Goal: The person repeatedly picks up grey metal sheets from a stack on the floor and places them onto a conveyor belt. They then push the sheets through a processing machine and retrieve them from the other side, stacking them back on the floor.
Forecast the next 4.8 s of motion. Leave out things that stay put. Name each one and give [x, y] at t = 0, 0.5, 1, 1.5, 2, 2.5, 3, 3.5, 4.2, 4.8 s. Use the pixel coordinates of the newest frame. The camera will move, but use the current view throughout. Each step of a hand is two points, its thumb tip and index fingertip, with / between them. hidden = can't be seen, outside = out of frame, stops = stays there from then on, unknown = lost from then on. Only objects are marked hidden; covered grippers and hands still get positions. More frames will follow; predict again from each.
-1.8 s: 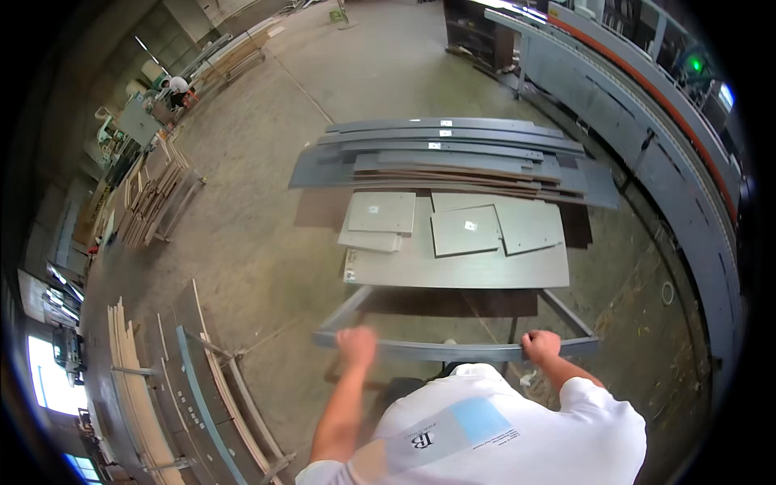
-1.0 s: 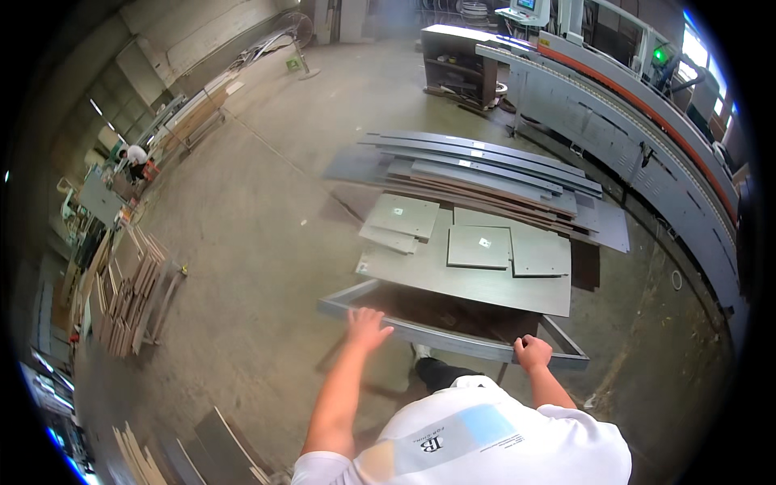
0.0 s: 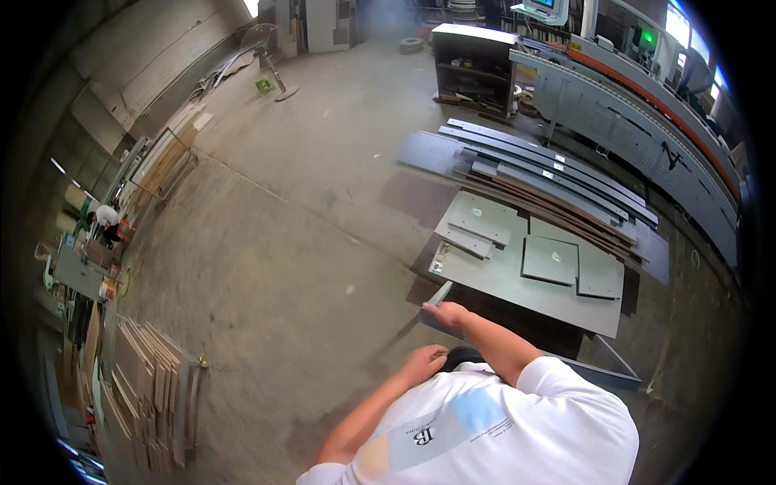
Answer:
metal cart loaded with panels: [533, 242] [491, 211] [484, 193] [530, 242] stops
long narrow grey strip: [558, 158] [558, 158] [558, 158] [558, 158] [558, 158] [558, 158] [558, 158] [558, 158] [558, 158] [577, 170]
left hand: [446, 359]/[447, 350] [336, 328]/[337, 324] [308, 276]/[311, 277] [317, 197]/[320, 200] [289, 165]/[289, 170] [336, 113]/[336, 117] [373, 91]/[373, 93] [426, 80]/[426, 82] [497, 83]/[496, 87] [511, 81]/[509, 83]
right hand: [425, 307]/[435, 314] [398, 295]/[414, 307] [406, 304]/[420, 311] [367, 253]/[375, 263] [375, 161]/[374, 168] [376, 137]/[374, 145] [411, 125]/[409, 131] [431, 121]/[430, 126] [496, 128]/[494, 135] [535, 156]/[536, 164]

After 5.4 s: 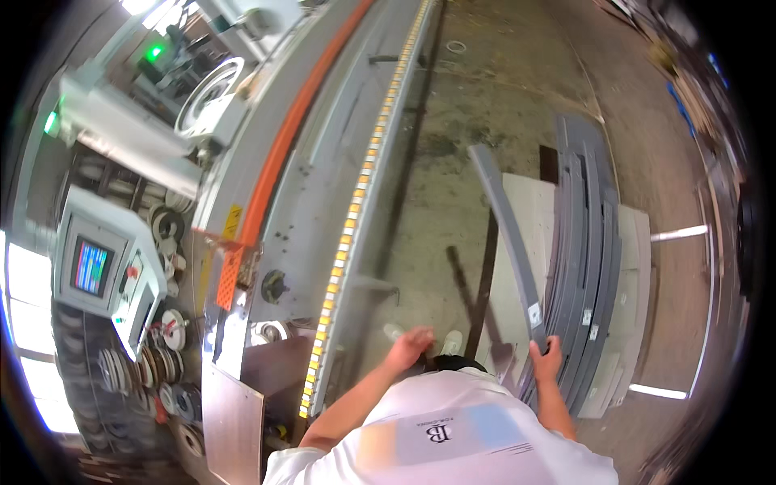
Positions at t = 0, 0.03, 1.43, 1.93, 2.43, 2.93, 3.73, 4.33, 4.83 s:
long narrow grey strip: [519, 255] [504, 255] [332, 298] [328, 287] [353, 242] [439, 4] stops
long narrow grey strip: [603, 291] [603, 291] [603, 291] [603, 291] [603, 291] [603, 291] [598, 280] [608, 275] [573, 242]
left hand: [425, 341]/[425, 335] [423, 330]/[423, 323] [278, 282]/[264, 285] [276, 272]/[265, 277] [289, 232]/[275, 236] [358, 260]/[345, 238] [328, 258]/[313, 246] [325, 261]/[311, 247] [349, 258]/[329, 247]
right hand: [532, 346]/[546, 341] [526, 348]/[540, 342] [383, 307]/[397, 313] [387, 297]/[399, 303] [399, 247]/[411, 254] [428, 301]/[434, 291] [582, 334]/[586, 337] [594, 329]/[604, 330] [572, 312]/[588, 313]

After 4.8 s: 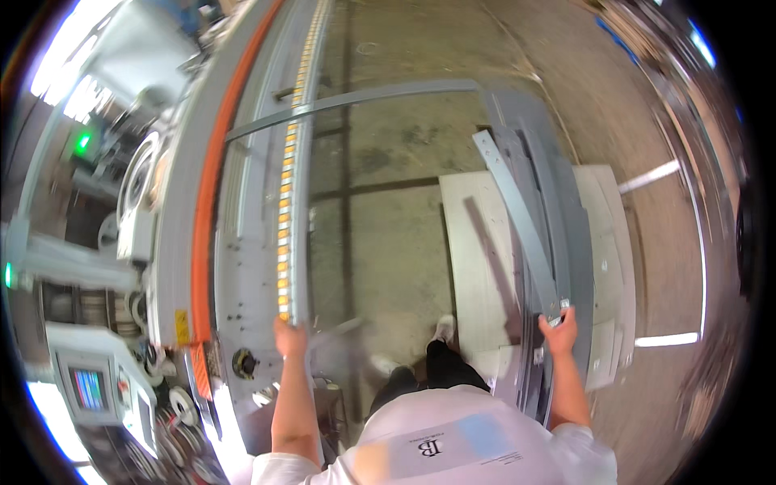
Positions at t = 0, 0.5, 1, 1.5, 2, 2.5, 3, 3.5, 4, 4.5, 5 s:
long narrow grey strip: [531, 242] [355, 356] [328, 353] [331, 349] [340, 328] [350, 281] [308, 65] stops
long grey strip with drilled holes: [536, 264] [536, 264] [536, 264] [536, 264] [536, 264] [536, 264] [536, 264] [536, 264] [535, 279] [531, 266] [510, 261]
left hand: [302, 323]/[280, 317] [291, 354]/[278, 349] [257, 367]/[242, 368] [247, 364]/[239, 365] [242, 346]/[237, 347] [252, 313]/[249, 309] [302, 336]/[285, 320] [293, 333]/[273, 323] [291, 333]/[266, 328] [293, 334]/[274, 330] [301, 334]/[285, 332]
right hand: [544, 320]/[562, 316] [428, 383]/[441, 365] [350, 374]/[368, 374] [337, 371]/[353, 375] [341, 348]/[353, 352] [322, 310]/[323, 296] [434, 379]/[444, 371] [513, 341]/[527, 338] [529, 324]/[541, 318] [525, 325]/[541, 318] [506, 340]/[518, 326]

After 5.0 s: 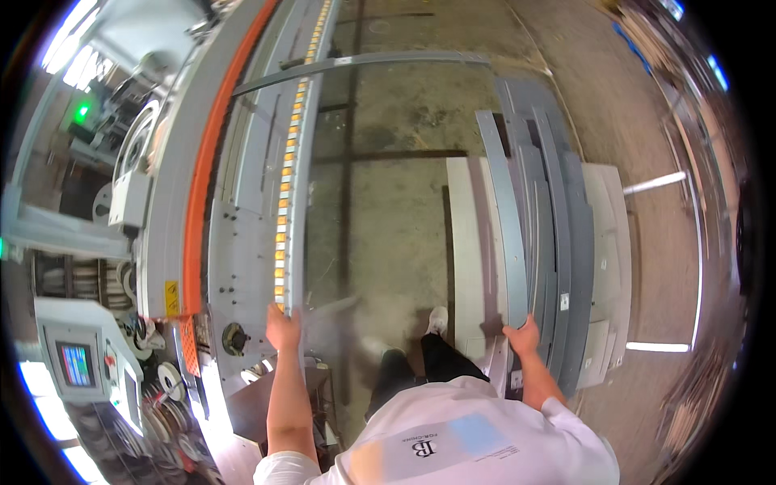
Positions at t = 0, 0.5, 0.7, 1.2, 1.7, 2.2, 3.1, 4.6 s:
long grey strip with drilled holes: [514, 249] [393, 283] [341, 343] [321, 346] [319, 340] [323, 321] [308, 46] [308, 46]
left hand: [296, 310]/[279, 306] [279, 309]/[267, 303] [263, 328]/[261, 323] [245, 343]/[232, 344] [239, 340]/[228, 342] [233, 326]/[225, 330] [301, 301]/[284, 286] [281, 306]/[260, 300]
right hand: [505, 328]/[518, 315] [477, 371]/[488, 346] [478, 368]/[486, 347] [414, 348]/[430, 350] [395, 345]/[412, 349] [397, 328]/[413, 336] [390, 335]/[396, 324] [558, 322]/[572, 314]

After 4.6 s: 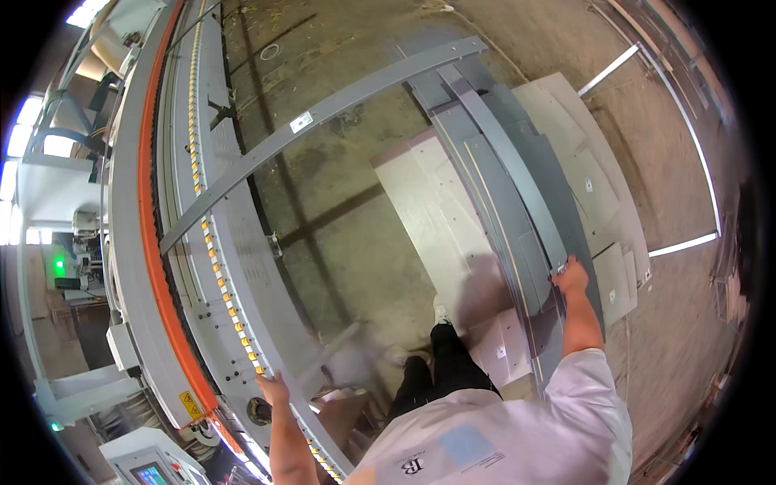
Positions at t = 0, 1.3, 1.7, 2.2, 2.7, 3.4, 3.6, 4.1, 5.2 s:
long narrow grey strip: [540, 212] [313, 416] [303, 420] [293, 419] [291, 389] [243, 23] stops
small grey labelled piece: hidden hidden hidden hidden hidden hidden hidden [507, 338] [510, 282]
left hand: [277, 372]/[258, 373] [264, 405]/[264, 400] [263, 410]/[257, 412] [260, 411]/[255, 413] [247, 395]/[244, 396] [280, 369]/[264, 361] [288, 375]/[269, 367] [281, 371]/[263, 368] [385, 395]/[378, 381]
right hand: [556, 280]/[570, 263] [469, 368]/[475, 355] [404, 372]/[423, 367] [379, 388]/[396, 390] [383, 349]/[404, 346] [356, 368]/[357, 354] [431, 386]/[440, 373] [507, 335]/[518, 332] [500, 306]/[511, 294]

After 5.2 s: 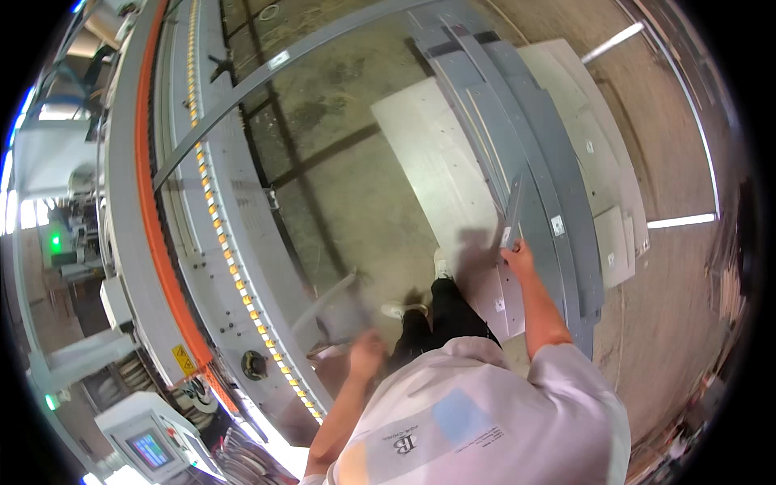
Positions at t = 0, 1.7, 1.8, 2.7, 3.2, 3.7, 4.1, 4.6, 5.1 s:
small grey labelled piece: [510, 224] [245, 383] [244, 380] [153, 189] stops
long narrow grey strip: [515, 164] [515, 164] [515, 164] [515, 164] [515, 164] [515, 164] [519, 156] [489, 165] [386, 220]
left hand: [384, 343]/[377, 330] [256, 374]/[252, 380] [255, 372]/[252, 378] [263, 313]/[251, 308] [281, 321]/[255, 314] [279, 327]/[247, 321] [280, 330]/[246, 323] [287, 323]/[253, 319] [280, 316]/[258, 316]
right hand: [500, 253]/[510, 242] [371, 306]/[371, 295] [371, 303]/[371, 293] [441, 309]/[447, 305] [480, 331]/[484, 331] [531, 221]/[540, 216] [537, 206]/[554, 195] [513, 252]/[527, 240] [500, 325]/[506, 301]

